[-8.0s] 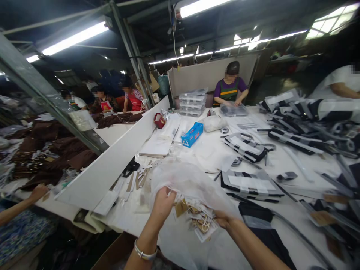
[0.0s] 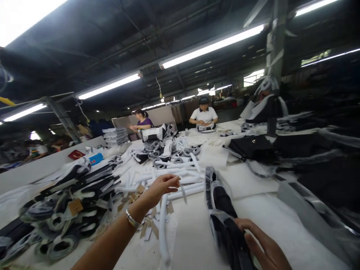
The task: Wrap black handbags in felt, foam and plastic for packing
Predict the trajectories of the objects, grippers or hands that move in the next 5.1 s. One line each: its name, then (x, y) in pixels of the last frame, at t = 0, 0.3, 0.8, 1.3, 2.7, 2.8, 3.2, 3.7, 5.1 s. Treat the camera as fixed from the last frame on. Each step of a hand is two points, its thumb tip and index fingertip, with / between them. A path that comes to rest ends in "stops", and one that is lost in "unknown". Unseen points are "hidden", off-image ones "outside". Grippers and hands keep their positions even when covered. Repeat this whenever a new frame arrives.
wrapped black handbag with coiled strap: hidden (229, 223) (234, 238) (234, 238) (211, 222) (211, 218) (211, 219) (213, 219) (204, 221)
hang tag with white string: (183, 192) (206, 212) (216, 212) (215, 204) (186, 235) (187, 229) (186, 224) (179, 237) (166, 269)
left hand: (180, 176)/(180, 181) (207, 191)/(204, 196) (226, 194)/(224, 198) unknown

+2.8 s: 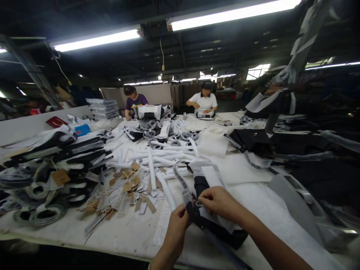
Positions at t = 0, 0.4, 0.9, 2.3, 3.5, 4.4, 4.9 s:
wrapped black handbag with coiled strap: (213, 201) (215, 202) (217, 203) (204, 203) (200, 206) (200, 202) (200, 202)
hang tag with white string: (188, 209) (189, 205) (181, 217) (166, 243) (168, 239) (169, 236) (166, 232)
left hand: (195, 207)/(196, 203) (203, 205)/(203, 200) (194, 207)/(194, 213) (164, 238)/(167, 242) (170, 232)/(174, 224) (172, 235)/(172, 222) (169, 232)/(167, 223)
right hand: (199, 200)/(200, 210) (200, 204)/(199, 213) (210, 210)/(196, 201) (188, 224)/(186, 225) (183, 215)/(181, 218) (177, 226)/(162, 208) (174, 234)/(156, 216)

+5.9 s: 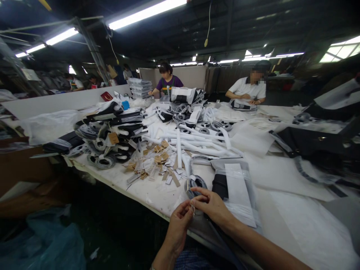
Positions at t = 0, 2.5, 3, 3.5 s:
wrapped black handbag with coiled strap: (232, 192) hidden hidden (146, 62)

